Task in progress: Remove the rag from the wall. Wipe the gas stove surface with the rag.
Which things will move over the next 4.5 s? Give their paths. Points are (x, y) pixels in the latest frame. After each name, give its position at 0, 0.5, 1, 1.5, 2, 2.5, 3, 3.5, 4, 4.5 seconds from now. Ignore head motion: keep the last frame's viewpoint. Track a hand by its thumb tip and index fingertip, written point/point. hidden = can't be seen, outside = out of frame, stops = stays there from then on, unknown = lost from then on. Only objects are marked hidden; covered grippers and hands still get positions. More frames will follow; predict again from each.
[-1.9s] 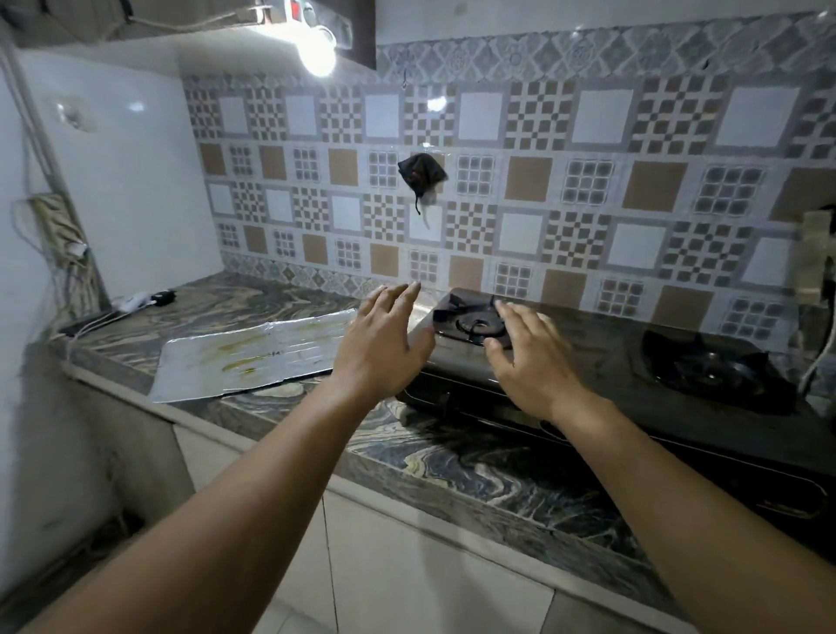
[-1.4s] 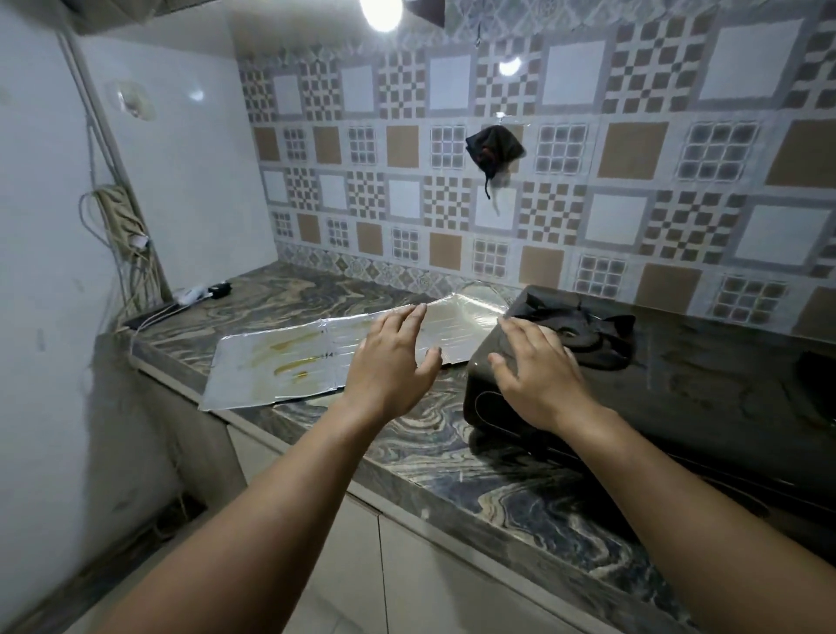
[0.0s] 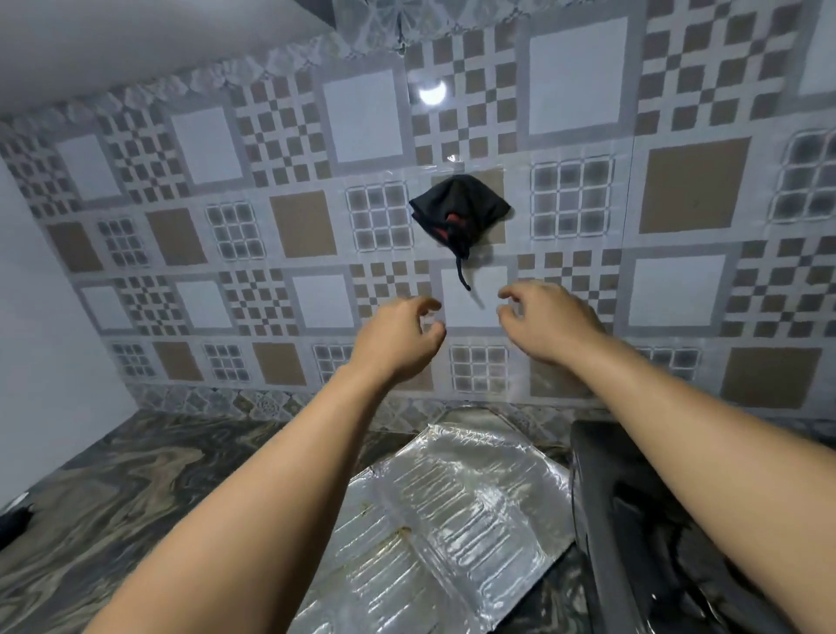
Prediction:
black rag with red trim: (458, 213) (458, 209) (461, 207) (519, 311) (647, 443) (640, 418) (612, 434) (610, 436) (660, 431) (726, 435)
left hand: (439, 320)/(437, 304) (436, 212)/(437, 190) (419, 175)/(441, 170) (458, 270)/(485, 262) (569, 395)/(605, 388) (587, 379)/(607, 371) (581, 426)/(587, 411) (599, 441)/(605, 429) (593, 440)/(586, 423) (654, 430)/(633, 417)
right hand: (500, 304)/(500, 290) (469, 197)/(476, 172) (502, 170)/(480, 167) (580, 256)/(546, 257) (728, 398)/(686, 387) (707, 379)/(665, 378) (607, 413)/(599, 381) (590, 434)/(595, 401) (648, 433)/(641, 408) (722, 445)/(714, 413)

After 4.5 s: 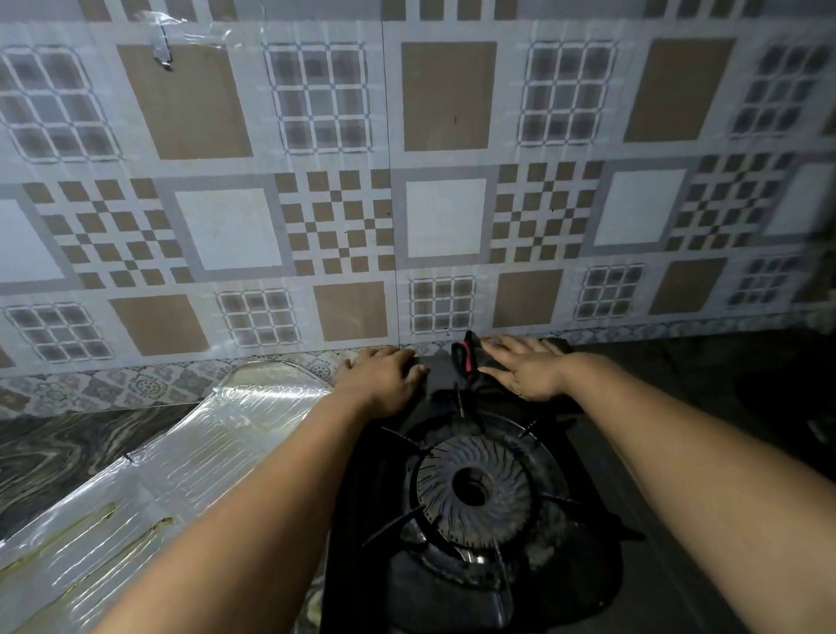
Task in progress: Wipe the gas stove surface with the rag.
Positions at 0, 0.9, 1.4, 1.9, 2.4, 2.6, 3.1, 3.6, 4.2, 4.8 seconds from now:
black rag with red trim: (489, 358) (642, 352) (560, 366) (613, 379) (642, 402) (619, 430) (682, 475) (740, 478) (700, 545) (743, 532)
left hand: (423, 364)/(413, 353) (426, 363)/(408, 354) (427, 363)/(412, 358) (426, 365)/(409, 352) (434, 361)/(418, 347) (429, 365)/(416, 349) (427, 367)/(416, 351) (429, 365)/(417, 348) (508, 358)/(490, 333) (626, 390)/(588, 347)
right hand: (480, 368)/(482, 338) (635, 344)/(644, 329) (545, 357)/(546, 335) (605, 373)/(596, 355) (630, 392)/(630, 369) (603, 425)/(593, 397) (677, 476)/(655, 430) (719, 468)/(732, 433) (676, 542)/(651, 478) (697, 553)/(645, 480)

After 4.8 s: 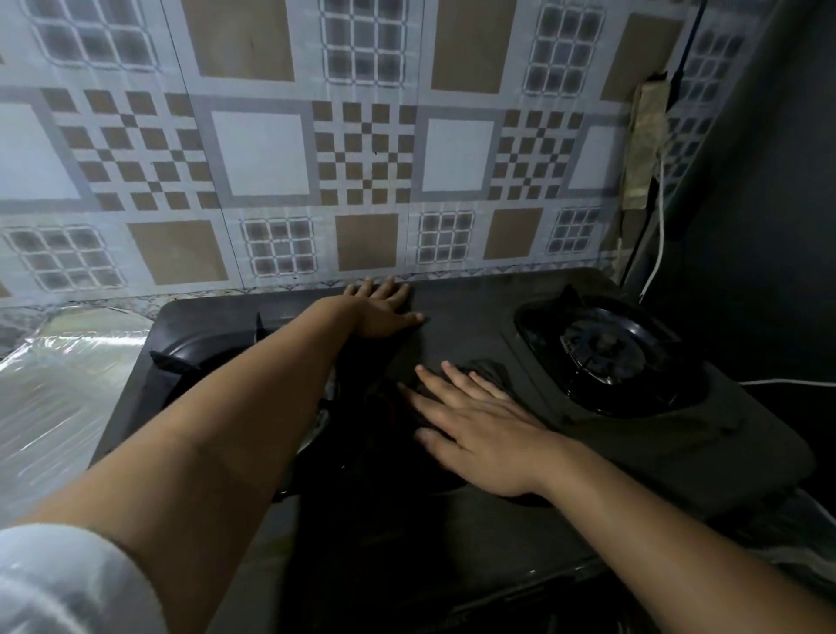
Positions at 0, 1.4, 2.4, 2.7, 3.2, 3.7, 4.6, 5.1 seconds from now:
black rag with red trim: (457, 412) (561, 274) (454, 323) (439, 390) (479, 496) (551, 456) (547, 436) (634, 460)
left hand: (424, 317)/(406, 283) (411, 309)/(409, 285) (407, 308)/(402, 283) (411, 309)/(405, 284) (426, 308)/(421, 276) (511, 360)/(503, 325) stops
right hand: (419, 430)/(398, 381) (520, 269)/(564, 252) (434, 320)/(438, 297) (407, 391)/(409, 352) (452, 500)/(456, 438) (541, 450)/(550, 406) (533, 445)/(513, 399) (640, 471)/(611, 421)

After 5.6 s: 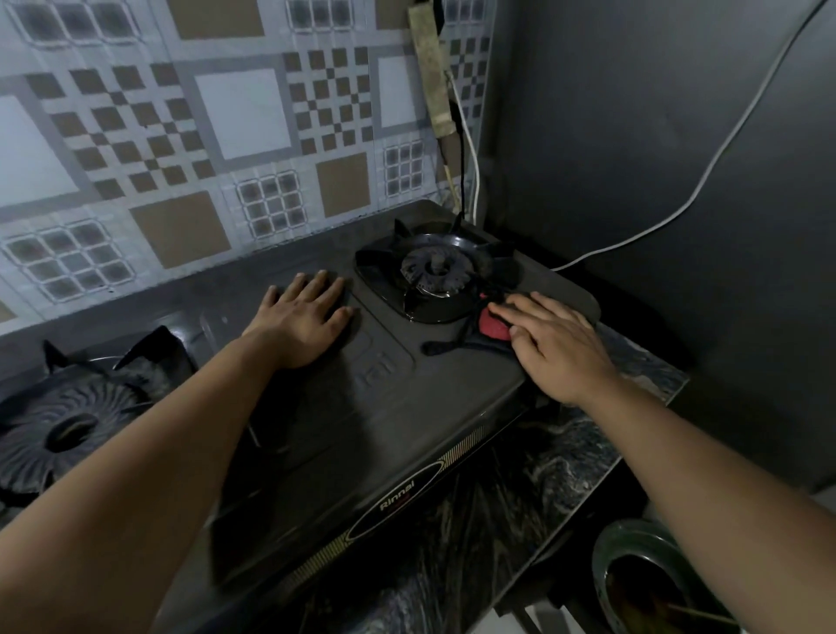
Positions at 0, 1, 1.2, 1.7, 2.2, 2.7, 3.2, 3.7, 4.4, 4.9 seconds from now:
black rag with red trim: (509, 325) (547, 309) (505, 329) (410, 365) (385, 378) (293, 438) (172, 521) outside outside (205, 571)
left hand: (350, 306)/(342, 275) (350, 307)/(343, 276) (351, 306)/(343, 276) (318, 327)/(321, 302) (2, 495)/(8, 432) outside outside/(3, 464) outside/(5, 469) outside/(6, 461) outside
right hand: (515, 327)/(492, 303) (533, 318)/(535, 293) (495, 340)/(494, 310) (399, 386)/(395, 344) (376, 401)/(366, 358) (274, 471)/(271, 412) (135, 552)/(160, 476) outside outside (206, 616)/(171, 555)

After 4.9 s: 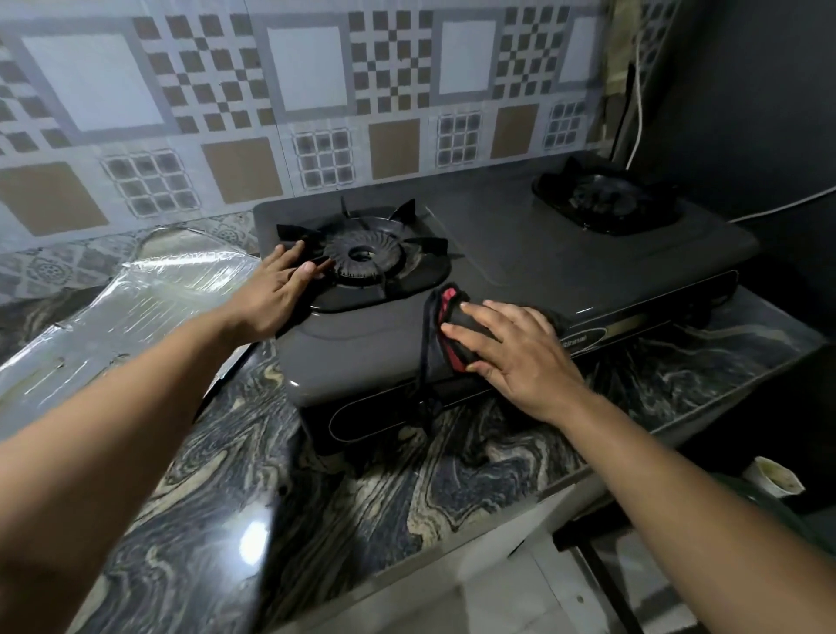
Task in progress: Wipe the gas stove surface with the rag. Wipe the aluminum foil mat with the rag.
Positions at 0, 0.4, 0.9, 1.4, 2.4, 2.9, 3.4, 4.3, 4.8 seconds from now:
black rag with red trim: (470, 332) (525, 317) (482, 301) (140, 450) outside outside outside outside outside
left hand: (313, 266)/(324, 261) (306, 268)/(307, 247) (205, 321)/(202, 293) outside outside outside outside outside outside
right hand: (468, 358)/(449, 319) (524, 336)/(512, 303) (503, 264)/(482, 258) (135, 431)/(119, 390) outside outside outside outside outside

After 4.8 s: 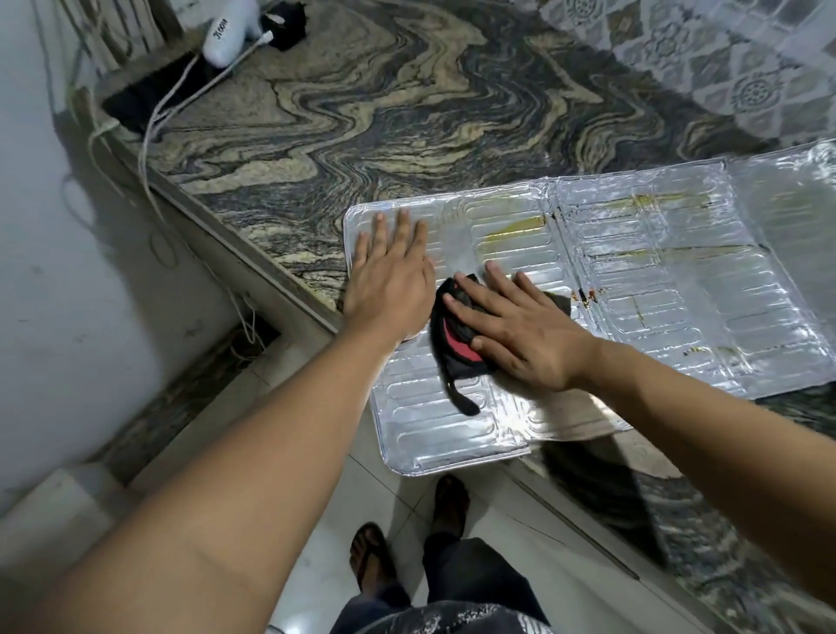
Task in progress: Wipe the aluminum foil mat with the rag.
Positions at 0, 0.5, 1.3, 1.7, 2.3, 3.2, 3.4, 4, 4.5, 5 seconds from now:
black rag with red trim: (483, 328) (477, 214) (562, 363) (569, 365) (538, 224) (628, 318) (646, 342) (666, 327) (626, 215) (673, 246)
left hand: (428, 255)/(417, 216) (435, 252)/(419, 214) (439, 258)/(426, 217) (500, 268)/(481, 228) (520, 267)/(488, 224) (510, 275)/(496, 244) (516, 279)/(510, 264) (579, 269)/(549, 223) (586, 267)/(550, 222) (597, 270)/(553, 221)
right hand: (476, 337)/(448, 293) (462, 215)/(448, 179) (555, 372)/(533, 322) (569, 377)/(537, 333) (537, 222)/(513, 193) (625, 325)/(603, 284) (643, 351)/(621, 307) (666, 328)/(634, 292) (621, 217)/(599, 187) (668, 247)/(661, 212)

